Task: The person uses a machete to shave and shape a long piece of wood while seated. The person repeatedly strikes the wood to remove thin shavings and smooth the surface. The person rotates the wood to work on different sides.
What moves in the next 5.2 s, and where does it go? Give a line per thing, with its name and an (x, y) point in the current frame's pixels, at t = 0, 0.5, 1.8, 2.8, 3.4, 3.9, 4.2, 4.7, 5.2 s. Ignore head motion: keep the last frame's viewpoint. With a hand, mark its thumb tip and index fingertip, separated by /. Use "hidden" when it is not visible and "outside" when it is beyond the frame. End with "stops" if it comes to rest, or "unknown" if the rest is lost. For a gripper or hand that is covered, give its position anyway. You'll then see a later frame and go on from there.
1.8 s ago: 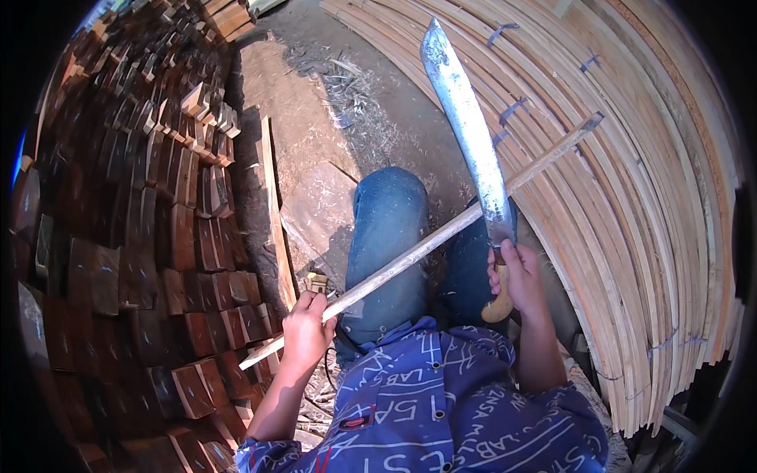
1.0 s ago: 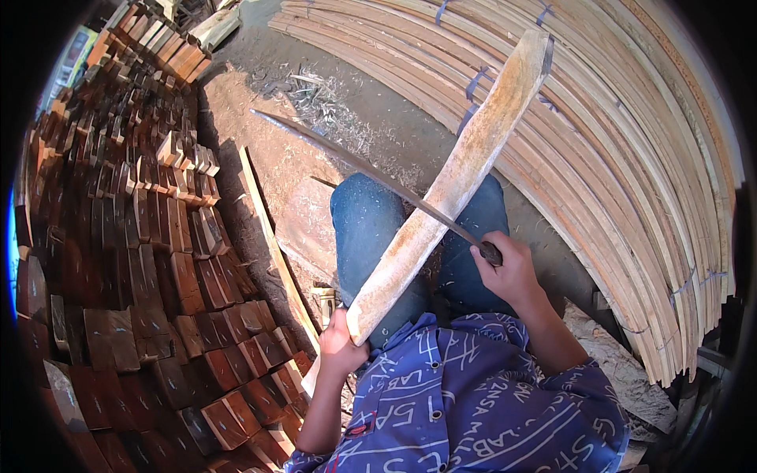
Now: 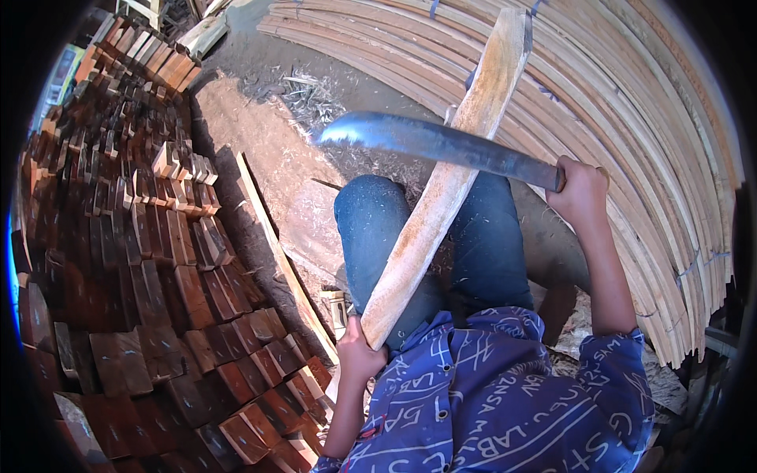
machete with wooden handle: (467, 150) (410, 198) (451, 214) (578, 127) (526, 102) (580, 84) (575, 99) (574, 112) (567, 101)
long pale wooden slat: (428, 222) (437, 202) (444, 204) (424, 173) (449, 192) (460, 193) (458, 203) (464, 203) (453, 192)
left hand: (380, 344)/(362, 321) (374, 341)/(358, 319) (372, 335)/(357, 320) (371, 333)/(353, 313) (362, 330)/(348, 308) (362, 321)/(348, 305) (359, 322)/(345, 306) (356, 325)/(347, 303) (359, 323)/(350, 302)
right hand: (550, 182)/(560, 180) (490, 212)/(503, 206) (536, 207)/(539, 198) (539, 184)/(543, 196) (530, 181)/(539, 194) (575, 157)/(589, 162) (572, 174)/(587, 178) (585, 190)/(593, 180) (580, 183)/(590, 165)

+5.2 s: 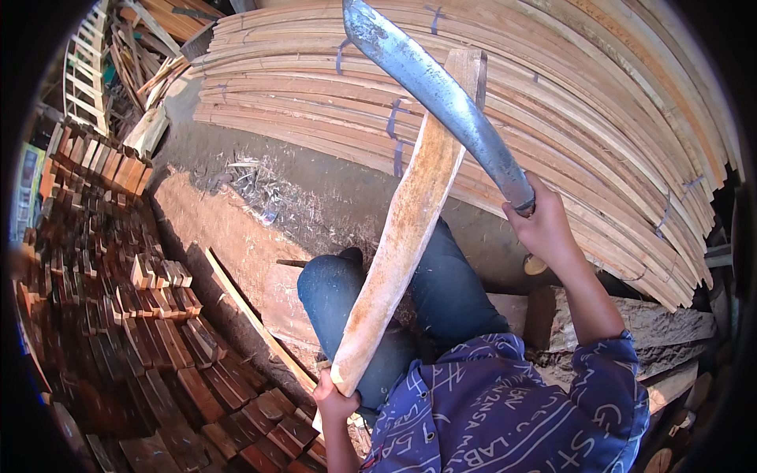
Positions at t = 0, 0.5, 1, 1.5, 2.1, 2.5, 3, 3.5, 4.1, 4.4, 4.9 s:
machete with wooden handle: (471, 128) (482, 136) (401, 247) (390, 269) (377, 236) (481, 73) (360, 215) (543, 72) (345, 227) (467, 68) (526, 198)
long pale wooden slat: (400, 246) (402, 251) (404, 239) (397, 247) (384, 250) (359, 227) (358, 251) (342, 236) (349, 252) (363, 249) (375, 245)
right hand: (507, 206)/(513, 183) (520, 207)/(527, 188) (492, 229)/(490, 212) (464, 241)/(471, 229) (455, 227)/(464, 219) (511, 158)/(525, 169) (442, 202)/(449, 188) (544, 138)/(557, 151) (426, 203)/(425, 192) (510, 124)/(518, 130) (512, 242)/(516, 249)

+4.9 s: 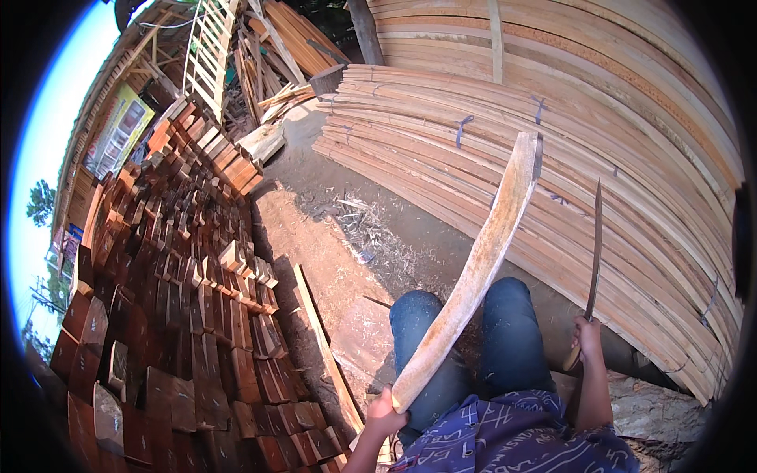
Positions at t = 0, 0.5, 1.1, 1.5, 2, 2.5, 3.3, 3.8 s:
machete with wooden handle: (594, 278) (535, 238) (505, 239) (498, 234) (452, 308) (543, 198) (470, 303) (460, 288)
long pale wooden slat: (464, 298) (466, 336) (466, 325) (469, 323) (449, 332) (446, 331) (457, 339) (452, 328)
left hand: (406, 411)/(390, 393) (415, 439)/(397, 425) (467, 371)/(434, 341) (460, 365)/(439, 351) (448, 366)/(416, 358) (449, 358)/(420, 364) (462, 360)/(430, 368) (450, 362)/(423, 365)
right hand: (575, 316)/(578, 323) (519, 297)/(527, 311) (480, 315)/(501, 318) (500, 317)/(518, 322) (514, 307)/(519, 301) (566, 271)/(574, 276) (531, 305)/(538, 302) (527, 327)/(537, 318)

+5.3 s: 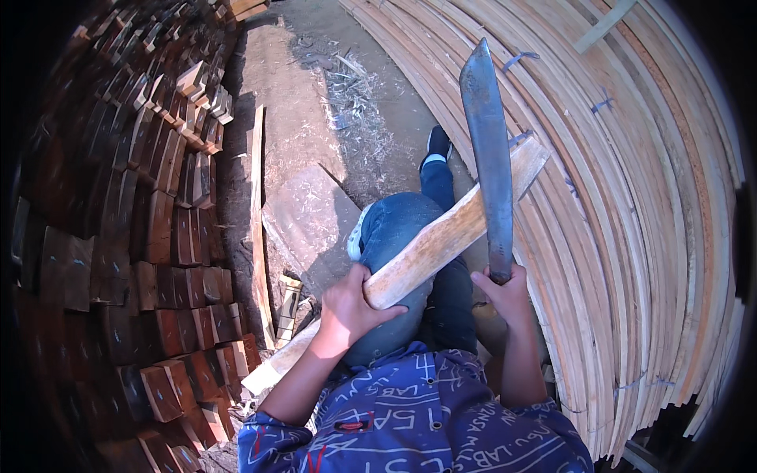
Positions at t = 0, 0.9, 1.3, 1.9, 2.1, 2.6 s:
machete with wooden handle: (496, 183) (496, 197) (512, 189) (498, 190) (496, 188) (516, 185)
right hand: (473, 273)/(484, 280) (477, 272)/(489, 280) (486, 263)/(492, 276) (483, 262)/(492, 277) (490, 261)/(500, 272) (498, 263)/(507, 276)

